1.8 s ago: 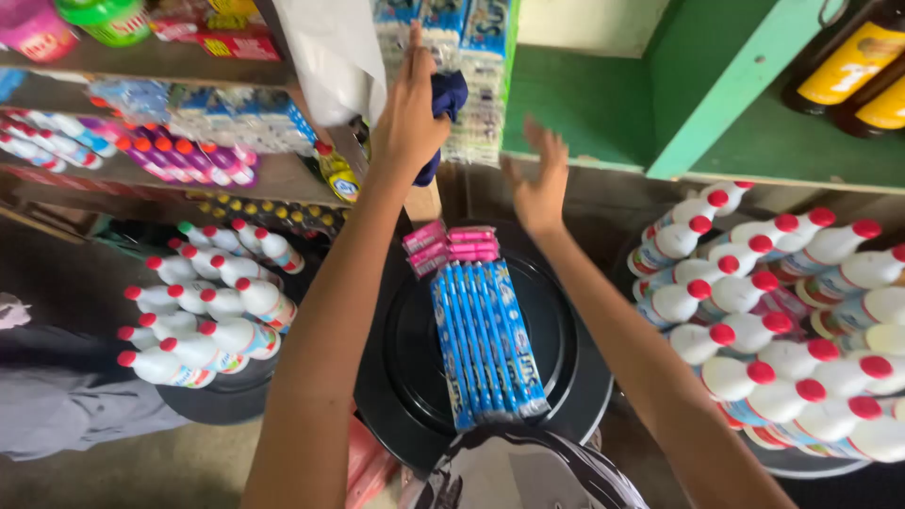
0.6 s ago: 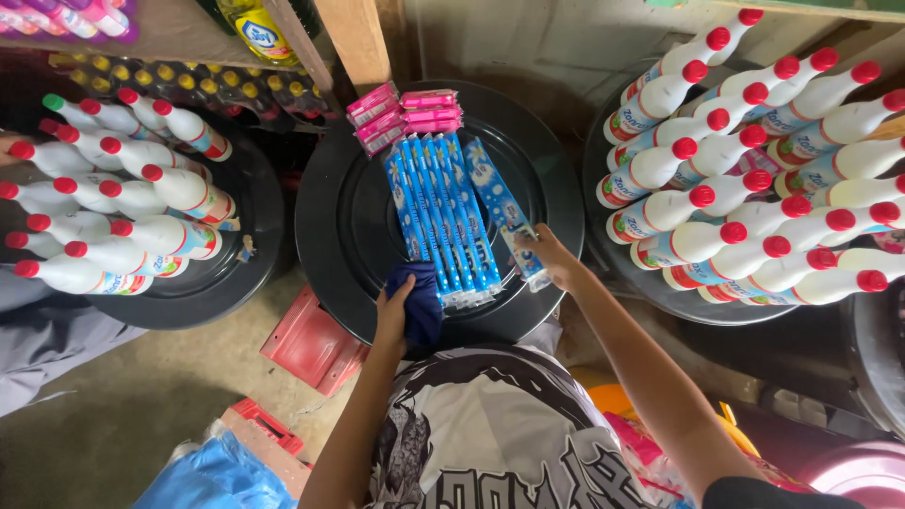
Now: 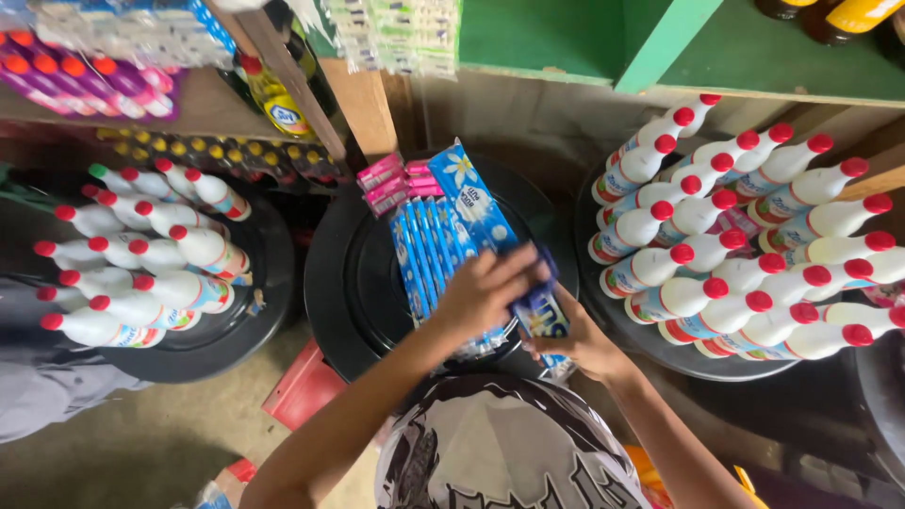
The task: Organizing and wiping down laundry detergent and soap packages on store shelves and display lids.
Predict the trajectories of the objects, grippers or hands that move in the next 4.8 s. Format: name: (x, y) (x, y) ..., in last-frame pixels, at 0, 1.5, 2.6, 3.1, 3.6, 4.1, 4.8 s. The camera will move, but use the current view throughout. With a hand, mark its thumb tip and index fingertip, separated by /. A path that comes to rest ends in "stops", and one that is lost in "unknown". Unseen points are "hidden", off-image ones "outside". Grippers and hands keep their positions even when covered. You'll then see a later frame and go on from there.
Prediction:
navy blue cloth: (536, 280) (579, 410) (560, 194) (470, 114) (385, 135) (516, 173) (561, 281)
long blue Surf detergent bar: (498, 252) (526, 255) (546, 258) (527, 275) (506, 288) (517, 236) (532, 192)
left hand: (507, 310)/(533, 278) (577, 414)/(595, 400) (542, 235)/(567, 176) (496, 133)/(465, 102) (394, 110)/(403, 115) (493, 208)/(491, 180) (565, 300)/(566, 273)
right hand: (524, 346)/(527, 287) (571, 334)/(516, 291) (564, 289)/(514, 256) (522, 321)/(497, 262) (536, 287)/(509, 296) (613, 216)/(513, 214) (637, 203)/(527, 187)

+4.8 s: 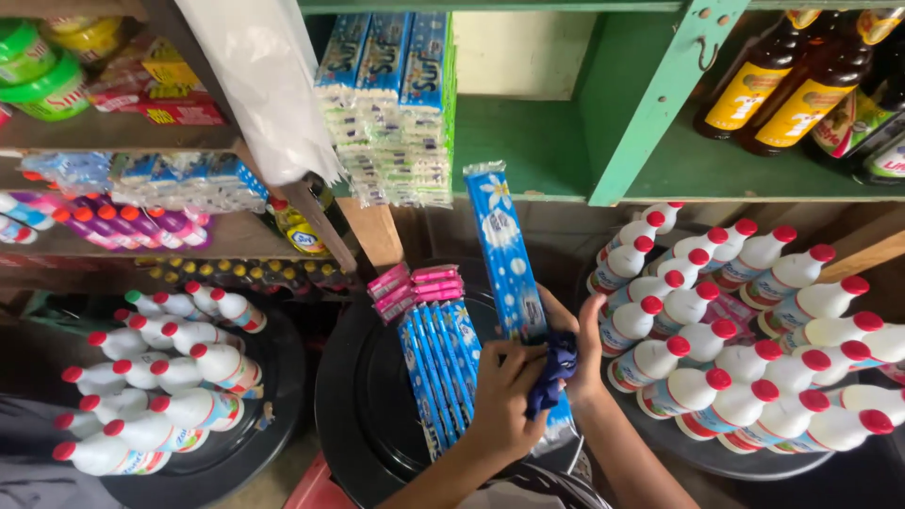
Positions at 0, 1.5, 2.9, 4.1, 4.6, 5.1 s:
navy blue cloth: (553, 370) (475, 350) (452, 349) hidden hidden (360, 455)
long blue Surf detergent bar: (516, 294) (426, 101) (425, 55) (406, 60) stops
long blue Surf detergent bar: (470, 353) hidden hidden (491, 360) (480, 346) (472, 345)
left hand: (559, 389)/(557, 363) (435, 336)/(440, 336) (408, 337)/(440, 327) unknown
right hand: (610, 297)/(515, 284) (435, 94)/(444, 91) (428, 109)/(458, 38) (507, 401)/(516, 398) (497, 387)/(509, 382) (497, 397)/(504, 394)

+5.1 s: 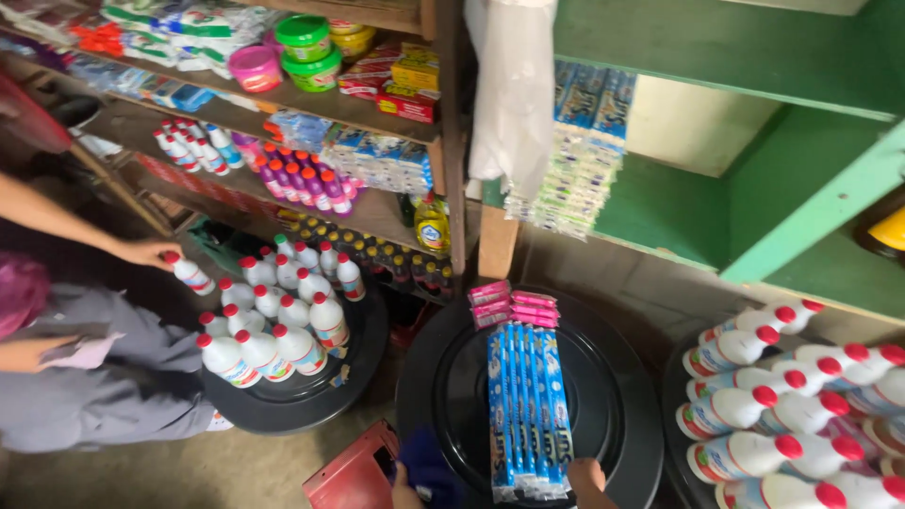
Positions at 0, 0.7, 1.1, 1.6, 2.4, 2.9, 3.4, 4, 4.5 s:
navy blue cloth: (428, 464) (457, 414) (462, 400) (521, 364) outside (486, 474) (438, 335) (498, 350) (520, 330)
long blue Surf detergent bar: (556, 403) (581, 422) (583, 433) (625, 431) (610, 436) (489, 434) (504, 429) (544, 451) (543, 408)
left hand: (397, 455)/(417, 447) (427, 396)/(445, 401) (435, 383)/(447, 391) (503, 342)/(513, 351) outside (453, 419)/(493, 417) (472, 343)/(461, 322) (504, 382)/(518, 353) (520, 361)/(527, 330)
right hand: (568, 468)/(574, 467) (591, 479)/(601, 478) outside (662, 492)/(660, 492) (616, 483)/(613, 467) outside/(529, 462) outside/(519, 503) outside/(570, 495) outside/(556, 438)

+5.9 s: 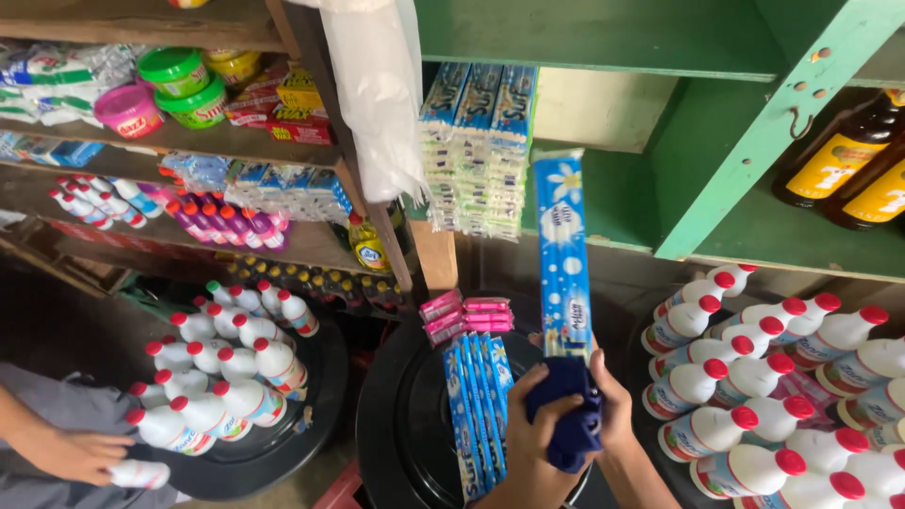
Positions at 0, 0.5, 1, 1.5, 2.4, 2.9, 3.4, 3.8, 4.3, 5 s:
navy blue cloth: (568, 410) (664, 485) (540, 226) (486, 329) (431, 328) (400, 285) (413, 235) (436, 233) (425, 251) (450, 216)
long blue Surf detergent bar: (566, 290) (616, 339) (576, 371) (528, 328) (437, 185) (399, 157) (400, 132) (418, 129) (419, 147) (436, 109)
left hand: (600, 443)/(581, 403) outside/(688, 466) (551, 239)/(534, 212) (500, 330)/(513, 319) (429, 290)/(440, 284) (382, 247)/(395, 250) (399, 192)/(409, 210) (420, 201)/(431, 217) (406, 223)/(421, 232) (458, 202)/(446, 152)
right hand: (601, 357)/(561, 325) (655, 315)/(593, 277) (598, 368)/(534, 350) (538, 304)/(529, 265) (456, 172)/(472, 143) (411, 178)/(442, 139) (406, 196)/(429, 140) (415, 160)/(412, 127) (432, 149)/(431, 135) (472, 162)/(454, 122)

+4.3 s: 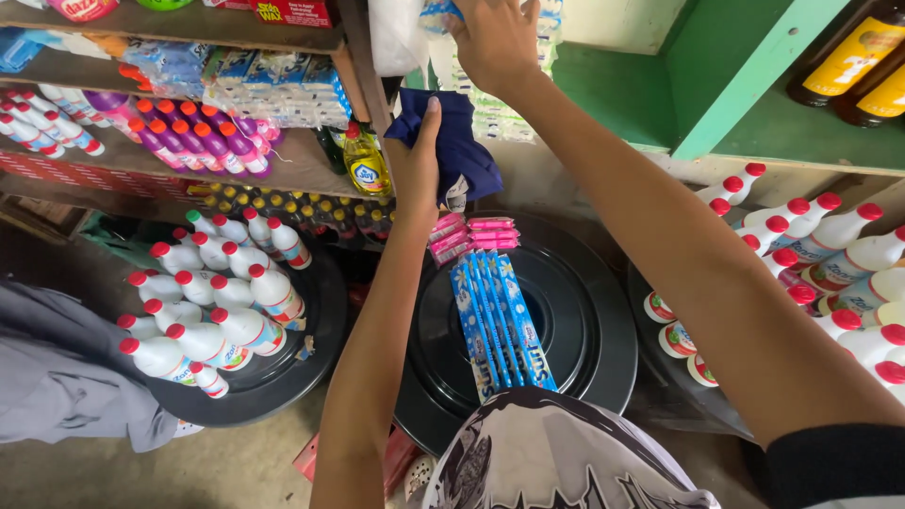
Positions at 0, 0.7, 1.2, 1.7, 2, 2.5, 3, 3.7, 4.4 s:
navy blue cloth: (452, 144) (484, 98) (397, 64) (392, 73) (396, 90) (416, 107) (470, 136) (503, 225) (438, 424)
long blue Surf detergent bar: (441, 11) outside outside outside outside outside outside stops
left hand: (432, 106)/(446, 122) (497, 78)/(483, 9) (405, 32)/outside (399, 56)/outside (401, 67)/outside (424, 89)/(377, 4) (475, 129)/(433, 35) (511, 214)/(500, 207) (421, 416)/(427, 415)
right hand: (454, 19)/(453, 1) (497, 44)/outside (486, 14)/outside (449, 33)/outside (445, 14)/outside (441, 6)/outside unknown

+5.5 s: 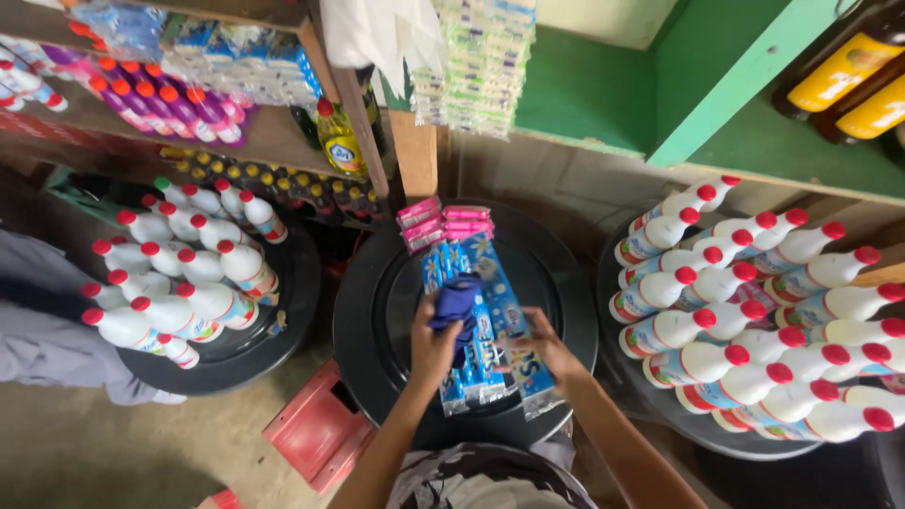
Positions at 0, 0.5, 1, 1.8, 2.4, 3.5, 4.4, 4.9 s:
navy blue cloth: (454, 307) (426, 271) (487, 340) (426, 296) (453, 347) (490, 359) (475, 349) (473, 333)
long blue Surf detergent bar: (509, 322) (447, 316) (472, 307) (518, 297) (562, 282) (595, 287) (544, 248) (569, 258)
left hand: (466, 328)/(452, 301) (427, 283)/(419, 260) (472, 335)/(480, 321) (422, 322)/(414, 275) (437, 311)/(451, 332) (458, 299)/(462, 320) (448, 302)/(456, 307) (454, 281)/(437, 277)
right hand: (499, 352)/(510, 313) (487, 385)/(467, 306) (499, 387)/(496, 331) (505, 350)/(489, 303) (482, 332)/(493, 318) (521, 304)/(526, 294) (501, 323)/(506, 292) (498, 324)/(510, 294)

